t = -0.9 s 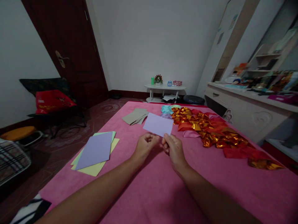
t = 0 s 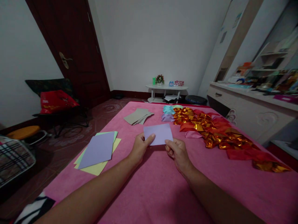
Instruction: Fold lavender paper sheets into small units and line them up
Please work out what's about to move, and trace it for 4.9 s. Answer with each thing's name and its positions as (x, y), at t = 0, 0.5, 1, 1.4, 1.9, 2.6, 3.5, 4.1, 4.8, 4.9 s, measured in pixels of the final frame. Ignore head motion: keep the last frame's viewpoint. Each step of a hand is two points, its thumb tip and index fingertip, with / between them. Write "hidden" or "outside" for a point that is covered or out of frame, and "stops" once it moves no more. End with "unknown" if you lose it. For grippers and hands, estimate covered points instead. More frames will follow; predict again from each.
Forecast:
small folded lavender paper: (158, 134) (162, 141) (158, 142) (162, 147) (158, 141) (159, 142) (155, 138) (153, 136) (154, 137) (155, 138)
left hand: (155, 134)/(155, 137) (154, 134)/(150, 142) (150, 133)/(145, 141) (154, 136)/(150, 144) (150, 133)/(145, 140) (151, 134)/(147, 141) (147, 131)/(144, 139) (143, 129)/(141, 137) (146, 130)/(143, 137) (146, 130)/(144, 138)
right hand: (166, 140)/(169, 150) (160, 145)/(164, 150) (166, 137)/(165, 141) (169, 136)/(168, 142) (170, 136)/(169, 134) (167, 139)/(167, 136) (168, 138)/(167, 134) (166, 139)/(166, 137) stops

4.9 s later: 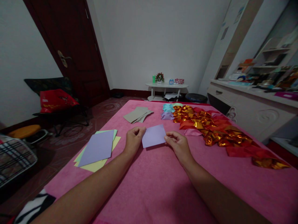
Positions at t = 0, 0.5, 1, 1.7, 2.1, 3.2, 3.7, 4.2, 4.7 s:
small folded lavender paper: (154, 136) (154, 129) (157, 132) (158, 144) (156, 142) (158, 153) (158, 157) (159, 157) (162, 125)
left hand: (146, 128)/(144, 136) (142, 126)/(141, 120) (151, 133)/(152, 131) (154, 138)/(153, 135) (150, 140)/(152, 137) (152, 169)/(154, 173) (150, 168)/(147, 173) (149, 169)/(150, 162) (160, 137)/(159, 140)
right hand: (164, 137)/(164, 136) (158, 143)/(159, 126) (172, 131)/(164, 128) (173, 141)/(165, 135) (167, 147)/(159, 147) (174, 164)/(167, 163) (171, 162)/(177, 169) (170, 163)/(175, 168) (171, 133)/(171, 135)

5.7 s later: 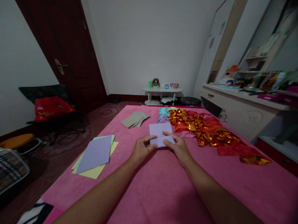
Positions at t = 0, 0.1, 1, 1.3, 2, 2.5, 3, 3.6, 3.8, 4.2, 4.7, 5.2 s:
small folded lavender paper: (161, 134) (161, 135) (158, 132) (158, 133) (158, 132) (159, 137) (160, 137) (160, 136) (159, 137) (159, 139) (156, 140) (157, 141)
left hand: (158, 145)/(158, 138) (158, 145)/(157, 136) (156, 143)/(153, 133) (155, 141)/(154, 138) (152, 139)/(153, 142) (153, 139)/(153, 143) (153, 139)/(152, 142) (153, 139)/(151, 142) (152, 139)/(151, 142) (152, 140)/(149, 142) (148, 144)/(148, 141) (150, 145)/(154, 145)
right hand: (164, 140)/(164, 133) (164, 141)/(163, 134) (169, 138)/(169, 139) (170, 137)/(170, 139) (169, 138)/(169, 139) (169, 138)/(170, 140) (169, 138)/(171, 140) (168, 140)/(171, 141) (168, 140)/(171, 141) (167, 141)/(172, 141) (165, 146)/(167, 140) (167, 147)/(167, 141)

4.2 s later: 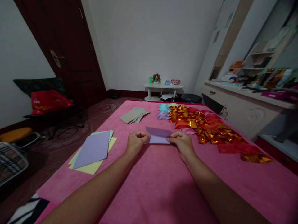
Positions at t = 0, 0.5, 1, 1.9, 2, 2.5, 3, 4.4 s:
left hand: (151, 136)/(148, 138) (147, 140)/(148, 137) (150, 141)/(153, 141) (162, 139)/(162, 134) (159, 136)/(160, 130) (147, 146)/(152, 139) (155, 146)/(156, 146) (154, 133)/(155, 142)
right hand: (167, 138)/(172, 138) (165, 142)/(167, 137) (167, 144)/(167, 137) (137, 140)/(141, 126) (135, 139)/(141, 125) (149, 150)/(155, 134) (163, 147)/(158, 148) (165, 142)/(164, 147)

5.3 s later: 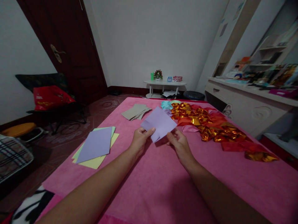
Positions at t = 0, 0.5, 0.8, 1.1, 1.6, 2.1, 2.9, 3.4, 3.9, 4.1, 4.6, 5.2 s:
small folded lavender paper: (159, 124) (159, 132) (157, 124) (161, 127) (165, 131) (159, 136) (162, 138) stops
left hand: (156, 129)/(155, 127) (153, 126)/(151, 132) (149, 125)/(145, 125) (151, 126)/(152, 124) (152, 126)/(154, 123) (155, 128)/(150, 121) (160, 136)/(158, 126) (161, 134)/(158, 129) (161, 135)/(158, 131) (160, 134)/(158, 132) (162, 138)/(158, 128) (161, 135)/(162, 134)
right hand: (167, 133)/(166, 130) (160, 140)/(162, 145) (172, 132)/(174, 129) (164, 137)/(166, 129) (169, 135)/(169, 135) (171, 133)/(173, 124) (170, 135)/(170, 128) (170, 134)/(169, 129) (168, 135)/(167, 131) (168, 135)/(167, 132) (170, 135)/(169, 133) (167, 136)/(165, 134)

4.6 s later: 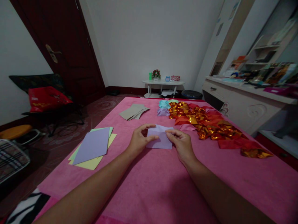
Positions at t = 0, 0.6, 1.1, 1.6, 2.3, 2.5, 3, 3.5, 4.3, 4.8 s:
small folded lavender paper: (159, 137) (159, 137) (159, 138) (159, 138) (158, 139) (159, 138) (160, 138) (162, 137) (163, 138) (165, 139)
left hand: (159, 137)/(155, 127) (158, 134)/(159, 133) (157, 135)/(155, 128) (157, 136)/(157, 129) (156, 135)/(156, 132) (156, 135)/(156, 133) (157, 136)/(156, 136) (154, 133)/(156, 134) stops
right hand: (167, 134)/(166, 132) (164, 135)/(162, 134) (165, 136)/(166, 136) (165, 136)/(166, 137) (168, 135)/(170, 135) (168, 135)/(169, 135) (169, 134)/(167, 133) (171, 132)/(171, 130) (173, 132)/(175, 132) (175, 132)/(177, 132)

